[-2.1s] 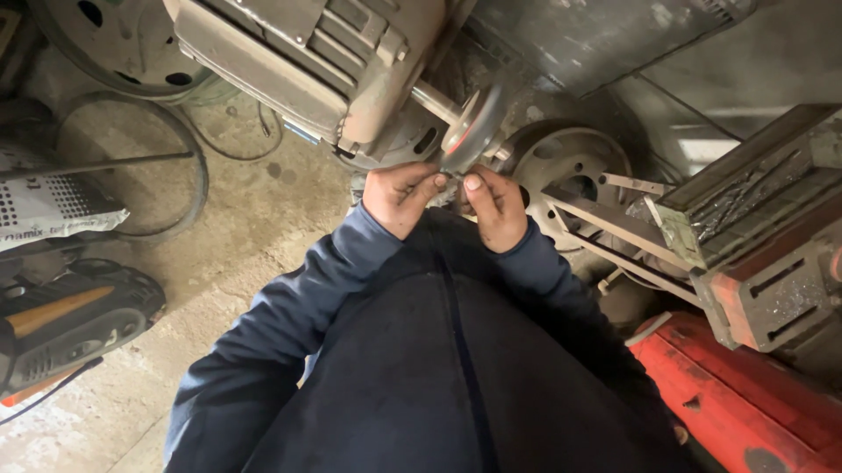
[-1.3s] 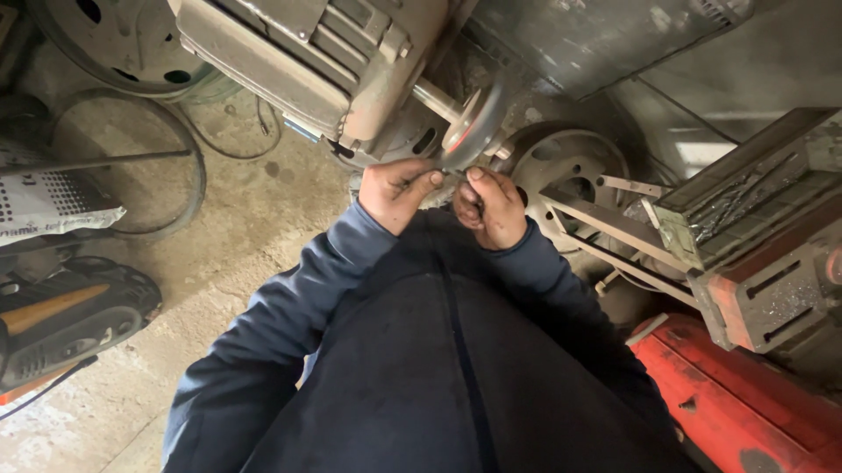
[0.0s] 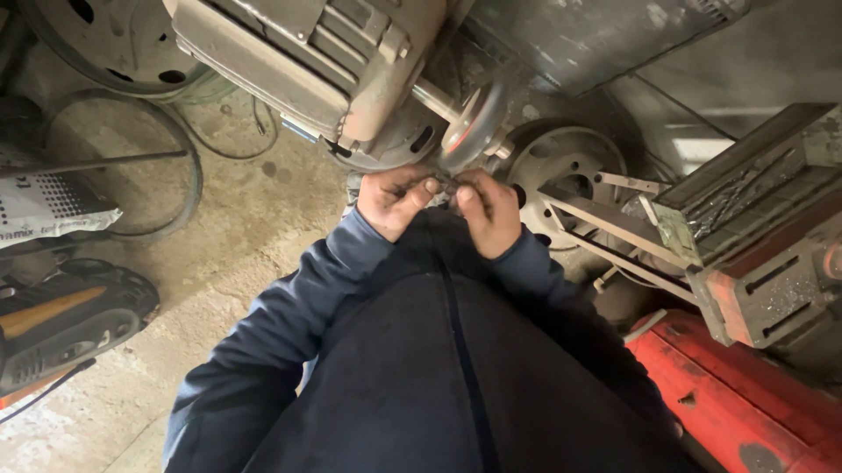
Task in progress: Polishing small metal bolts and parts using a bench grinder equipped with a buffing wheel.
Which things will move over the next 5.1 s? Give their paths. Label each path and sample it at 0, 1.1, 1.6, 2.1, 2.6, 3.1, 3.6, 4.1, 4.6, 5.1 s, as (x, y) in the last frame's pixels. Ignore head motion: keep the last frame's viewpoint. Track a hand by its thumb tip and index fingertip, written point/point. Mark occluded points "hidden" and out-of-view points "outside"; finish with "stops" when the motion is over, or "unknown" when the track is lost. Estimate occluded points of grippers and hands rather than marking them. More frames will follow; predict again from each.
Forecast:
left hand: (432, 185)/(440, 183) (438, 178)/(445, 180) (437, 177)/(443, 174) (437, 176)/(441, 174) (433, 177)/(429, 168) (427, 175)/(426, 166) (429, 178)/(427, 172) (427, 188)/(425, 166) (430, 182)/(425, 161) (426, 176)/(429, 157)
right hand: (464, 184)/(454, 195) (464, 179)/(464, 176) (469, 178)/(458, 195) (469, 178)/(458, 191) (466, 176)/(456, 191) (466, 170)/(456, 191) (469, 167)/(467, 191) (456, 183)/(453, 203) (446, 191)/(460, 177) (457, 180)/(468, 170)

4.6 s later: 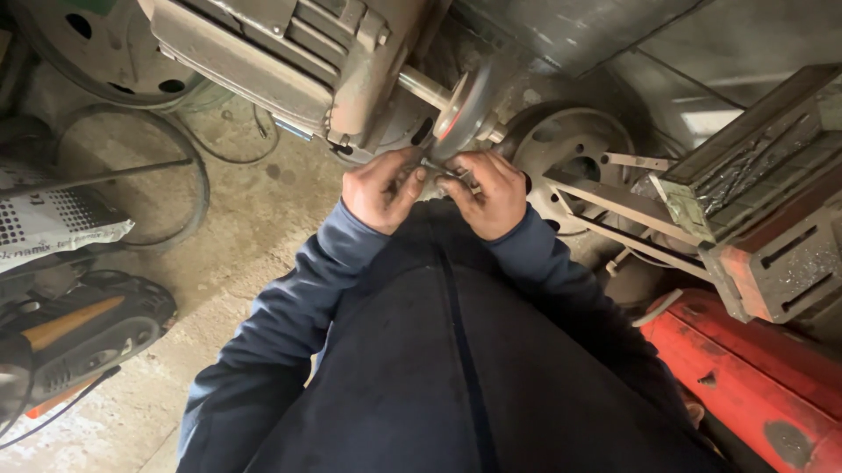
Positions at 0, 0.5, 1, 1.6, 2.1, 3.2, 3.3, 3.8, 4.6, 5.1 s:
right hand: (440, 181)/(454, 166) (451, 169)/(461, 158) (452, 168)/(460, 160) (451, 164)/(454, 159) (459, 161)/(449, 166) (465, 152)/(448, 174) (466, 152)/(448, 174) (466, 152)/(454, 178) (452, 168)/(444, 180) (445, 172)/(453, 163)

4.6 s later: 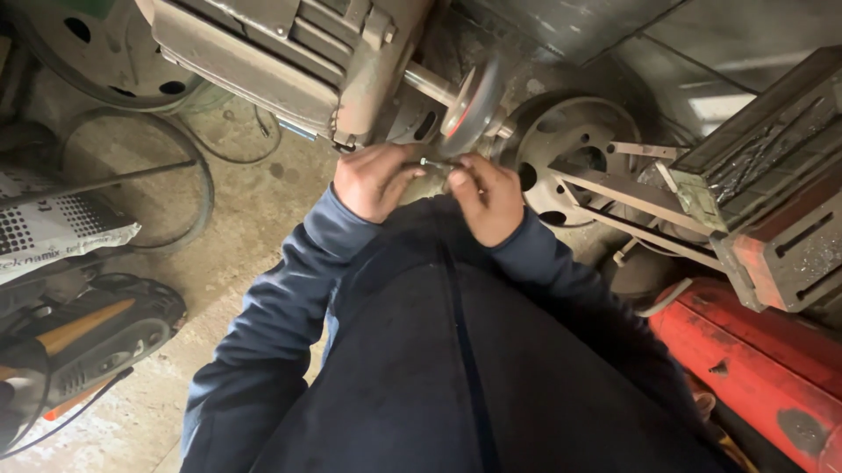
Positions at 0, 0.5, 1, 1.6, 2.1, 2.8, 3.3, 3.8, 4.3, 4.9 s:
left hand: (421, 173)/(420, 149) (425, 167)/(425, 139) (427, 160)/(429, 140) (429, 162)/(429, 140) (428, 162)/(423, 143) (425, 160)/(419, 137) stops
right hand: (459, 165)/(451, 177) (452, 169)/(460, 160) (454, 164)/(461, 159) (471, 154)/(451, 173) (466, 162)/(445, 172) (454, 163)/(455, 164) (461, 161)/(455, 166) (471, 151)/(454, 165) (470, 154)/(452, 168) (474, 157)/(458, 162)

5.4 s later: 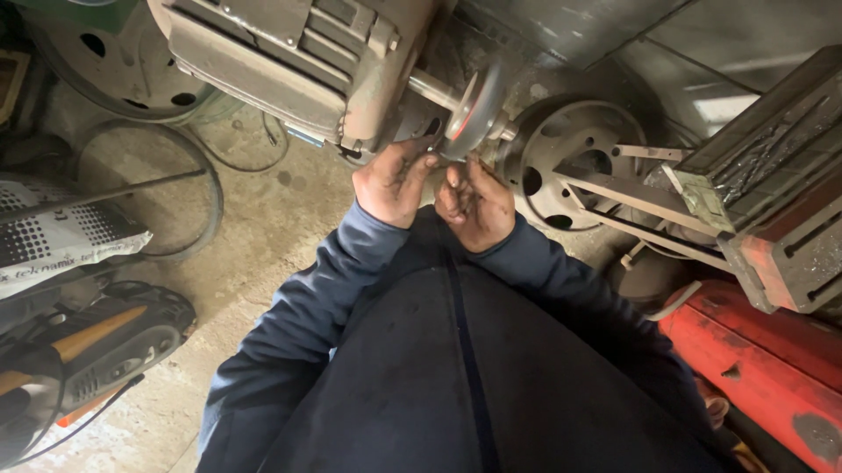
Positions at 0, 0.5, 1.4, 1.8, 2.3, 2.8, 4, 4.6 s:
left hand: (430, 156)/(425, 137) (425, 156)/(420, 143) (427, 155)/(422, 132) (423, 155)/(420, 131) (431, 150)/(431, 144) (430, 143)/(434, 154) (423, 131)/(420, 175) (429, 164)/(428, 153)

